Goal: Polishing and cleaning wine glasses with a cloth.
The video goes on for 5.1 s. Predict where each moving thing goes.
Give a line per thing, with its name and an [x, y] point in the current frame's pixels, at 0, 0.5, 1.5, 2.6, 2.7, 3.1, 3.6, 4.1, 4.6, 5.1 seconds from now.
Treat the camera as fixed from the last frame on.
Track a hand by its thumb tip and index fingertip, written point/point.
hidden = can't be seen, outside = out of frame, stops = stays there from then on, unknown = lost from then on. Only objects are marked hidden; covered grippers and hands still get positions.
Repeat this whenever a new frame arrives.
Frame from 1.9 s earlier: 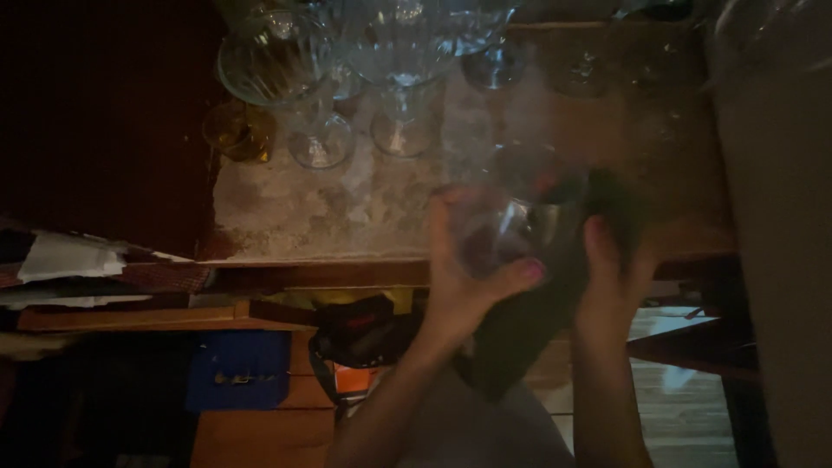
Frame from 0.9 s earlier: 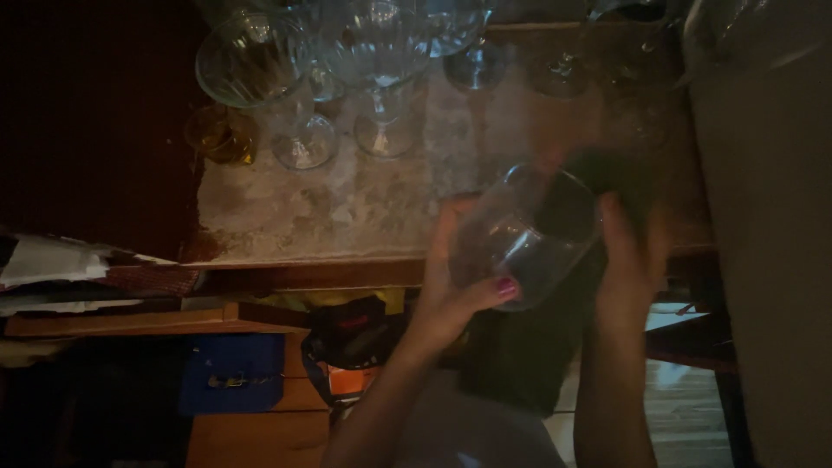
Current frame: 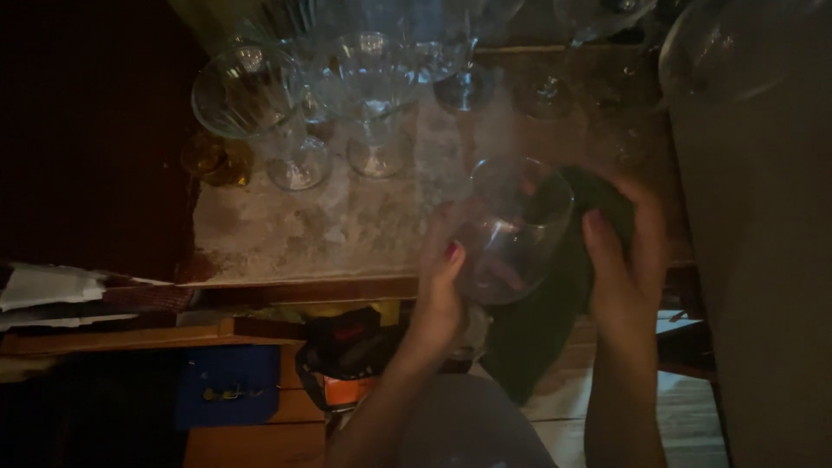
clear wine glass: [510, 231] [459, 279] outside outside outside outside outside outside outside outside
dark green cloth: [556, 283] [503, 331] outside outside outside outside outside outside outside outside
left hand: [456, 245]/[479, 204] [409, 304]/[431, 248] outside outside outside outside outside outside outside outside
right hand: [592, 217]/[602, 177] [543, 271]/[558, 235] outside outside outside outside outside outside outside outside

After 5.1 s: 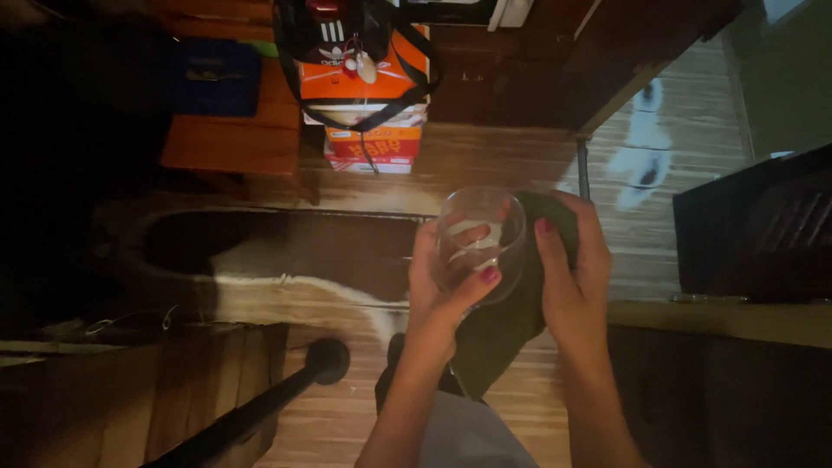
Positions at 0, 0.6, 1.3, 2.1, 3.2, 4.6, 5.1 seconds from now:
clear wine glass: [478, 242] [430, 108] outside outside outside outside outside
dark green cloth: [510, 302] [469, 138] outside outside outside outside outside
left hand: [489, 275]/[458, 215] [439, 130]/[400, 95] outside outside outside outside outside
right hand: [545, 224]/[540, 202] [489, 120]/[508, 68] outside outside outside outside outside

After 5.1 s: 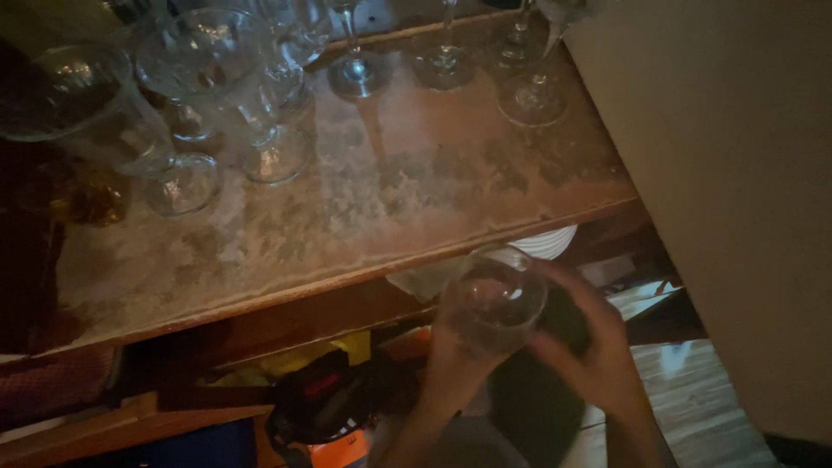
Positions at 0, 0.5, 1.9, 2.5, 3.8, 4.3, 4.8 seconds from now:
clear wine glass: [494, 299] [495, 310] outside outside outside hidden hidden
dark green cloth: [539, 383] [555, 372] outside outside outside hidden hidden
left hand: [526, 332]/[507, 288] [521, 356]/[473, 270] outside/[562, 418] outside outside unknown
right hand: [533, 331]/[539, 266] [512, 353]/[521, 277] outside/[630, 430] outside outside unknown

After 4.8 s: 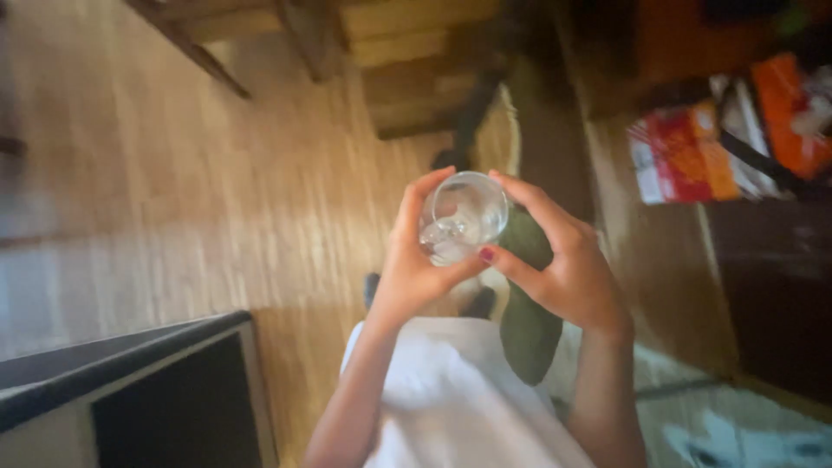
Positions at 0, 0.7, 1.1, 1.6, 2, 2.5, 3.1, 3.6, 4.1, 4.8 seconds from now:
clear wine glass: [463, 218] [139, 96] outside outside outside outside outside outside outside outside
dark green cloth: [528, 299] [198, 148] outside outside outside outside outside outside outside outside
left hand: [490, 259]/[449, 175] [180, 125]/[130, 65] outside outside outside outside outside outside outside outside
right hand: [483, 253]/[498, 178] [165, 122]/[150, 45] outside outside outside outside outside outside outside outside

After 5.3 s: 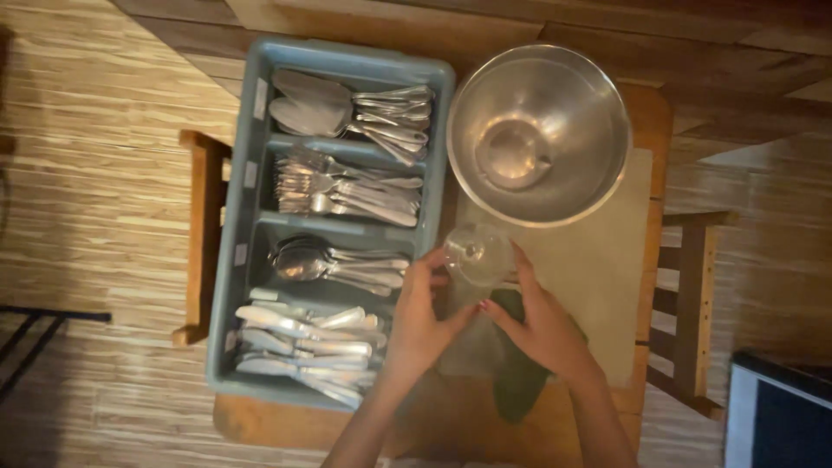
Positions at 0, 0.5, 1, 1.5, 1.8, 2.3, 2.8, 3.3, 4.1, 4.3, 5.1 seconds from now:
dark green cloth: [520, 360] [616, 465] outside outside outside outside outside outside outside outside outside
left hand: [475, 308]/[442, 253] [560, 394]/[551, 374] outside outside outside outside outside outside outside outside outside
right hand: [487, 307]/[517, 243] [613, 420]/[620, 382] outside outside outside outside outside outside outside outside outside

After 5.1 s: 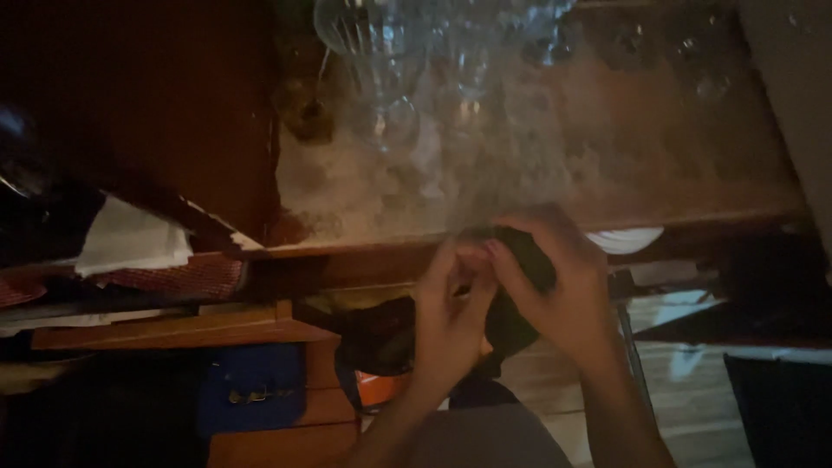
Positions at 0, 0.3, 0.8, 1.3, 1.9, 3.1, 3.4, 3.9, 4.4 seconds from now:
dark green cloth: [516, 296] [534, 247] [540, 186] [564, 207] [583, 294] outside outside outside outside
ribbed footed dessert glass: [471, 62] [471, 62] [471, 62] [525, 113] [535, 206] outside outside outside outside
left hand: [492, 268]/[491, 261] [504, 202]/[501, 194] [507, 141]/[484, 103] [553, 151]/[529, 112] [607, 235]/[541, 134] outside outside outside outside
right hand: [496, 245]/[500, 218] [512, 174]/[517, 147] [517, 151]/[522, 89] [546, 164]/[550, 121] [567, 257]/[584, 220] outside outside outside outside

